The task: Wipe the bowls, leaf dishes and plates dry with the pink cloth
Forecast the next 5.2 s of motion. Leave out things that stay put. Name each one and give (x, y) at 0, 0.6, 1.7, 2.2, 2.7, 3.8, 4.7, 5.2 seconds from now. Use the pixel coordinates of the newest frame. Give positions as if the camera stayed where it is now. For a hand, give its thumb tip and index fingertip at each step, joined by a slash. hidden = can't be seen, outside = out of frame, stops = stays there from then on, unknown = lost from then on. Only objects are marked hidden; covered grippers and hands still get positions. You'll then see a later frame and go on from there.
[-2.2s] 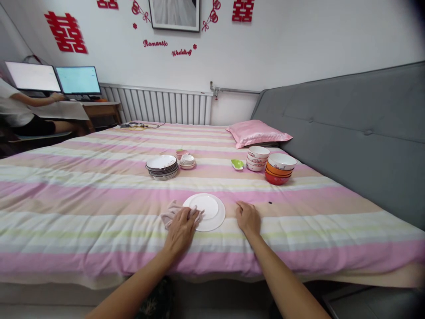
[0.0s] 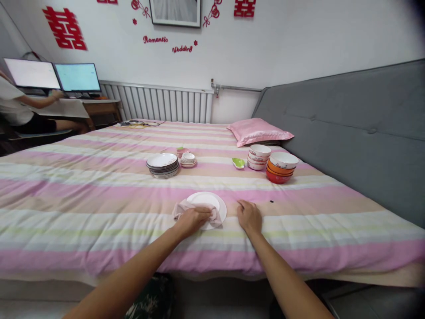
pink cloth: (194, 214) (194, 203) (180, 214) (194, 212) (198, 207) (185, 204) (183, 215) (195, 216)
left hand: (209, 218)/(214, 221) (213, 203)/(218, 203) (196, 214)/(198, 217) (213, 215)/(214, 219) (219, 209)/(215, 206) (201, 203)/(204, 200) (203, 218)/(205, 219) (214, 218)/(216, 219)

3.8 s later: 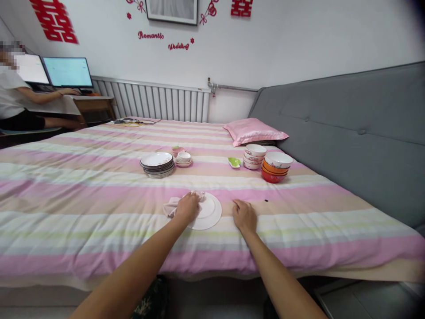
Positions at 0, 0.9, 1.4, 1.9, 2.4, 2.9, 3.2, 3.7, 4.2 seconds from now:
pink cloth: (179, 205) (177, 216) (189, 216) (194, 210) (191, 205) (176, 205) (171, 209) (175, 218) (185, 214)
left hand: (196, 203)/(200, 200) (197, 218)/(200, 219) (209, 218)/(211, 219) (214, 207)/(216, 208) (214, 203)/(210, 200) (196, 202)/(193, 200) (189, 205)/(189, 205) (196, 216)/(198, 216) (208, 212)/(207, 213)

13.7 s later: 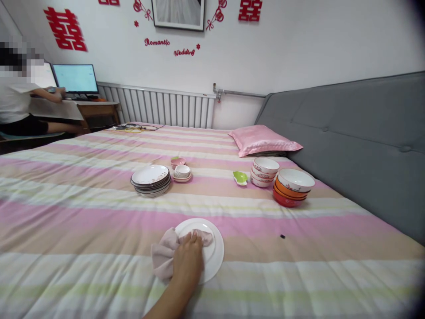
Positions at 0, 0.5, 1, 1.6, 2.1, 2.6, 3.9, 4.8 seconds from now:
pink cloth: (173, 252) (178, 253) (162, 251) (187, 260) (188, 243) (167, 243) (175, 243) (177, 244)
plain white plate: (199, 249) (199, 249) (199, 249) (199, 249) (198, 250) (199, 249) (283, 206) (325, 236)
left hand: (196, 249)/(202, 240) (203, 250)/(210, 244) (184, 244)/(190, 236) (218, 259)/(224, 259) (221, 238)/(225, 245) (194, 227)/(196, 221) (203, 243)/(202, 231) (210, 240)/(206, 230)

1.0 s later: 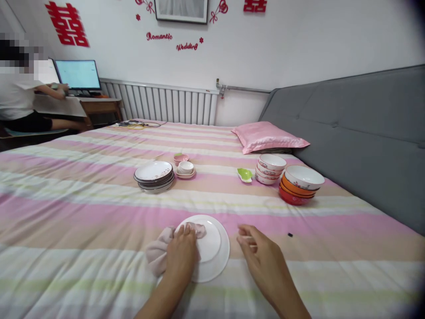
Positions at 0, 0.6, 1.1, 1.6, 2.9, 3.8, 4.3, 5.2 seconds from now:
pink cloth: (166, 247) (192, 256) (193, 240) (171, 239) (179, 240) (182, 241) (179, 242) (181, 250)
plain white plate: (203, 246) (203, 246) (203, 247) (204, 246) (292, 201) (333, 233) (332, 237) (329, 235)
left hand: (189, 241)/(194, 233) (224, 257)/(229, 256) (227, 234)/(230, 242) (199, 223)/(200, 217) (208, 239)/(207, 227) (215, 237)/(210, 226) (213, 239)/(212, 229) (149, 203)/(145, 191)
right hand: (239, 241)/(235, 234) (230, 240)/(232, 252) (229, 234)/(224, 238) (223, 239)/(223, 233) (303, 220)/(315, 217) (329, 249)/(319, 240) (316, 245)/(316, 235) (189, 263)/(189, 235)

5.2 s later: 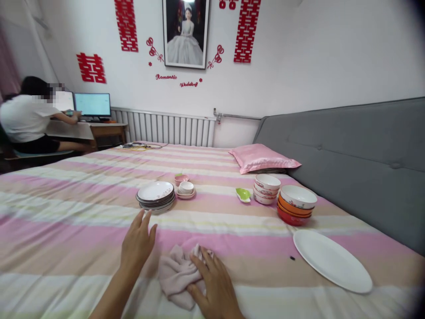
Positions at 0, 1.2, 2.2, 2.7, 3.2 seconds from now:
pink cloth: (183, 273) (186, 265) (188, 306) outside (225, 258)
dark-rimmed floral plate: (155, 191) (152, 191) (223, 244) (220, 262) (217, 268)
left hand: (154, 222)/(150, 210) (154, 199)/(153, 204) (213, 262)/(221, 261) (211, 293)/(211, 296) (181, 245)/(182, 245)

